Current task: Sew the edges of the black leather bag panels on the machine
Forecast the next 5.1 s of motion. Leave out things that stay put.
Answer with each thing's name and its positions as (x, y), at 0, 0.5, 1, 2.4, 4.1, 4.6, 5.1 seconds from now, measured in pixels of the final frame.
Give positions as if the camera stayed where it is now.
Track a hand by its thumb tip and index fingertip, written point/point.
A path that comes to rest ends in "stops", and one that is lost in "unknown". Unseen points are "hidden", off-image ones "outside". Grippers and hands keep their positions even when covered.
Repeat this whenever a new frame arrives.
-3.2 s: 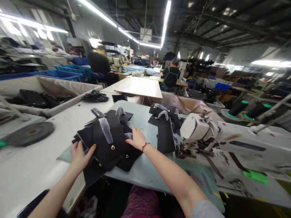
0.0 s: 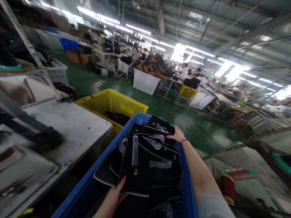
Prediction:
stack of black leather bag panels: (143, 160) (143, 161) (141, 160) (140, 154) hidden hidden hidden
left hand: (126, 175)/(124, 174) (127, 173)/(130, 173) (134, 167)/(136, 166) unknown
right hand: (167, 136)/(174, 125) (167, 141)/(168, 132) (164, 149)/(162, 142) (162, 154)/(156, 144) unknown

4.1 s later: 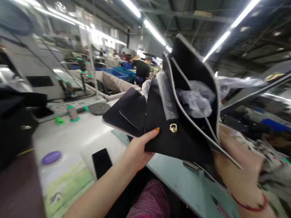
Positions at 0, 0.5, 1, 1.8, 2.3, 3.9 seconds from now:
stack of black leather bag panels: (175, 118) (131, 128) (132, 122) (129, 131) stops
black leather panel with wrapped handle: hidden (150, 121) (151, 113) (153, 119) hidden (167, 159)
black smartphone: (102, 163) (102, 163) (102, 163) (106, 165) stops
right hand: (215, 146)/(213, 130) (145, 137)/(141, 131) (141, 135)/(145, 123) (161, 136)/(157, 134) unknown

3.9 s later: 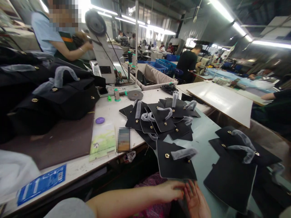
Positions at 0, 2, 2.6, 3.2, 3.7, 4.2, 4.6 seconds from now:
black leather panel with wrapped handle: (176, 160) (169, 183) (174, 199) (191, 206) outside outside outside
left hand: (189, 198)/(191, 196) (168, 174)/(169, 163) (167, 198)/(166, 189) (175, 216)/(171, 205) (223, 214)/(219, 195) (211, 202)/(205, 201) outside
right hand: (196, 186)/(193, 182) (183, 198)/(182, 187) outside (225, 214)/(218, 200) outside outside/(230, 215) outside/(227, 215)

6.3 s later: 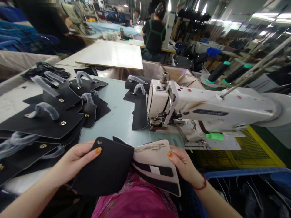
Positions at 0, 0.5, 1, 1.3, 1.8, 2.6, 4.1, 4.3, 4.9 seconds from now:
black leather panel with wrapped handle: (130, 167) (146, 159) (144, 169) (145, 167) (156, 163) (157, 163) (156, 163) (157, 167) (140, 165)
left hand: (104, 151)/(110, 153) (130, 149)/(132, 140) (135, 157)/(134, 164) (133, 159)/(134, 166) (143, 159)/(148, 158) (154, 158)/(156, 159) (153, 155)/(156, 159) (152, 157)/(154, 162) (113, 163)/(115, 156)
right hand: (166, 152)/(169, 164) (160, 148)/(159, 154) (177, 149)/(172, 149) (171, 149)/(163, 148) (165, 151)/(162, 152) (165, 154)/(164, 158) (159, 157)/(154, 155) (164, 157)/(159, 158) (170, 150)/(166, 151)

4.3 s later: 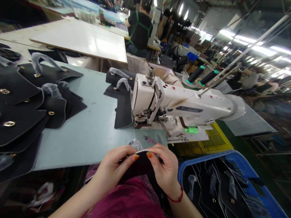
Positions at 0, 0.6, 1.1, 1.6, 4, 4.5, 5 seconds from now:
black leather panel with wrapped handle: (142, 165) (123, 164) (85, 159) (67, 198) (114, 128) (105, 131) (102, 124)
left hand: (136, 155)/(139, 159) (91, 167)/(93, 159) (76, 178)/(92, 170) (62, 173)/(75, 170) (114, 139)/(129, 142) unknown
right hand: (148, 154)/(144, 155) (155, 146)/(151, 148) (74, 191)/(57, 187) (83, 174)/(96, 170) (118, 154)/(112, 146) (82, 173)/(76, 165) (111, 149)/(110, 150)

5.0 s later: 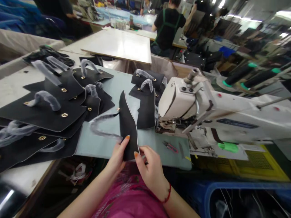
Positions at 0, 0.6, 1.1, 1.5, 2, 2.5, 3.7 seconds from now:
black leather panel with wrapped handle: (128, 126) (147, 118) (149, 118) (149, 116) (149, 116) (149, 115) (146, 113)
left hand: (133, 136)/(133, 134) (151, 120)/(147, 118) unknown
right hand: (136, 154)/(135, 155) (158, 131)/(156, 139) (159, 130)/(155, 135) (158, 129)/(154, 134) (157, 130)/(151, 136) (157, 129)/(150, 135) (156, 127)/(150, 135)

